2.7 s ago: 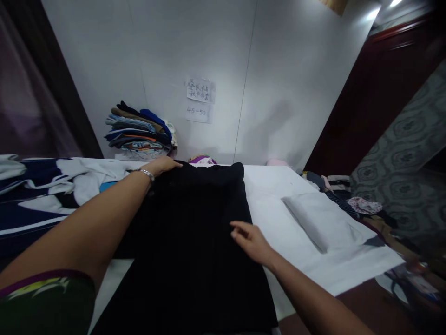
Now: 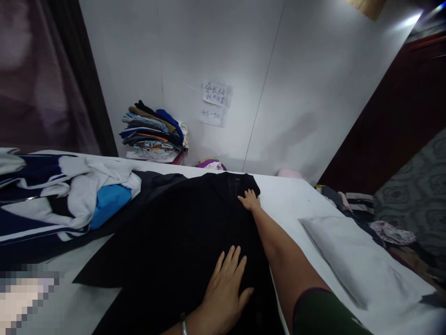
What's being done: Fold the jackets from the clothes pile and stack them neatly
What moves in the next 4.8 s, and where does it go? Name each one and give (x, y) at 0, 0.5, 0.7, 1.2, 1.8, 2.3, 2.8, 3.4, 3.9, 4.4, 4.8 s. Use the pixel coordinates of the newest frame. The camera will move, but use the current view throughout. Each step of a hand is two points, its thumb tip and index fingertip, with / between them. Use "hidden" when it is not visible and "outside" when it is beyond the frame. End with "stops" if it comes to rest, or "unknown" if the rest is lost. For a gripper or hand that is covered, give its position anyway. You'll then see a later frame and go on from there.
black buttoned jacket: (195, 249) (198, 266) (198, 266) (198, 266) (198, 266) (201, 270) (199, 303) (207, 303) (197, 312) (207, 307) (215, 309)
left hand: (249, 289)/(248, 257) (251, 290)/(248, 258) (254, 294)/(248, 260) (257, 297)/(249, 263) (237, 282)/(239, 259) (129, 250)/(122, 245) (139, 209)/(152, 203) (185, 286)/(188, 262) (173, 270)/(178, 262) (158, 263)/(160, 243) (175, 279)/(181, 250)
right hand: (238, 195)/(245, 191) (239, 204)/(245, 197) (241, 204)/(247, 198) (238, 240)/(242, 226) (237, 266)/(240, 247) (233, 269)/(238, 247) (234, 266)/(237, 245) (204, 264)/(205, 250) (205, 272)/(213, 236) (240, 208)/(234, 213) (277, 145)/(273, 148)

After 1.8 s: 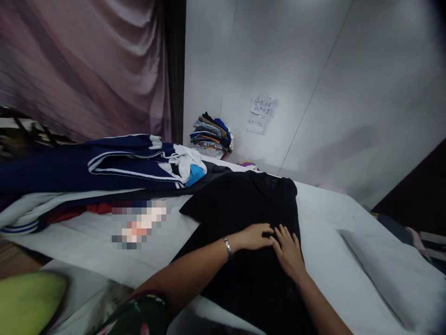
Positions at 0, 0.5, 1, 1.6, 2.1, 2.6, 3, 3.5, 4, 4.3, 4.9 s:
black buttoned jacket: (245, 233) (240, 236) (247, 241) (251, 245) (247, 244) (251, 247) (258, 247) (271, 242) (269, 233) (266, 237) (265, 232)
left hand: (272, 243)/(274, 232) (202, 203)/(197, 200) (221, 173)/(226, 172) (242, 224)/(242, 215) (238, 210)/(238, 211) (223, 211)/(223, 201) (234, 221)/(236, 208) (270, 228)/(269, 230) (258, 199)/(263, 213) (266, 212)/(266, 208) (259, 216)/(259, 211)
right hand: (272, 238)/(274, 227) (268, 238)/(272, 227) (269, 234)/(272, 223) (252, 219)/(251, 214) (256, 219)/(258, 206) (283, 188)/(278, 190) (321, 146)/(317, 147) (348, 161)/(340, 170) (247, 261)/(245, 236) (266, 185)/(264, 182) (280, 190)/(281, 190)

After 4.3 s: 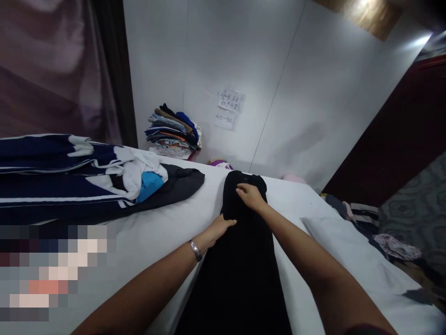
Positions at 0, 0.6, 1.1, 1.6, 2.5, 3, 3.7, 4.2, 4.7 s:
black buttoned jacket: (240, 247) (238, 235) (241, 236) (239, 242) (241, 255) (248, 257) (195, 264) (198, 254) (201, 246)
left hand: (238, 221)/(238, 215) (232, 225)/(231, 218) (226, 234)/(228, 225) (225, 236)/(228, 232) (223, 239)/(218, 227) (226, 259)/(220, 246) (149, 267)/(169, 245) (198, 267)/(205, 239) (196, 273)/(206, 243)
right hand: (237, 191)/(234, 187) (252, 191)/(253, 190) (235, 187)/(239, 178) (235, 193)/(238, 191) (247, 213)/(247, 206) (274, 258)/(280, 243) (227, 281)/(223, 258) (241, 203)/(241, 190) (237, 205)/(236, 201)

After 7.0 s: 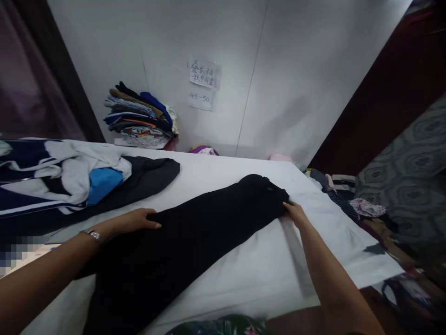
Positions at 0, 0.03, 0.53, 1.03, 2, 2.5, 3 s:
black buttoned jacket: (192, 237) (193, 237) (196, 235) (203, 239) (199, 240) (176, 246) (187, 228)
right hand: (282, 202)/(285, 199) (283, 201)/(286, 197) (247, 198)/(247, 191) (252, 203)/(249, 199) (199, 232)/(196, 215) (176, 247)/(174, 225) (191, 220)/(189, 203)

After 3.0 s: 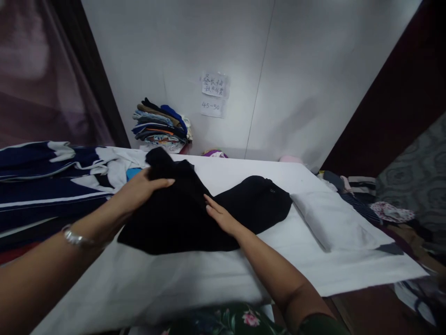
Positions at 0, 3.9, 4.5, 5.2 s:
black buttoned jacket: (202, 216) (255, 202) (251, 205) (246, 222)

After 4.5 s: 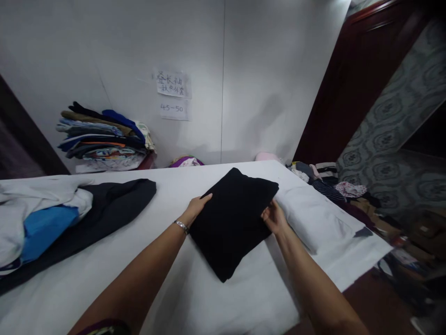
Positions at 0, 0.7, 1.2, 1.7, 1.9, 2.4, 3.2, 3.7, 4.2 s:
black buttoned jacket: (231, 219) (228, 243) (226, 251) (228, 242) (226, 241) (217, 238) (218, 241) (214, 243) (200, 252)
left hand: (214, 195)/(212, 204) (209, 212)/(207, 225) (214, 206)/(209, 217) (212, 205)/(207, 213) (211, 200)/(211, 212) (198, 203)/(189, 206) (211, 204)/(205, 197) (190, 225)/(190, 229) unknown

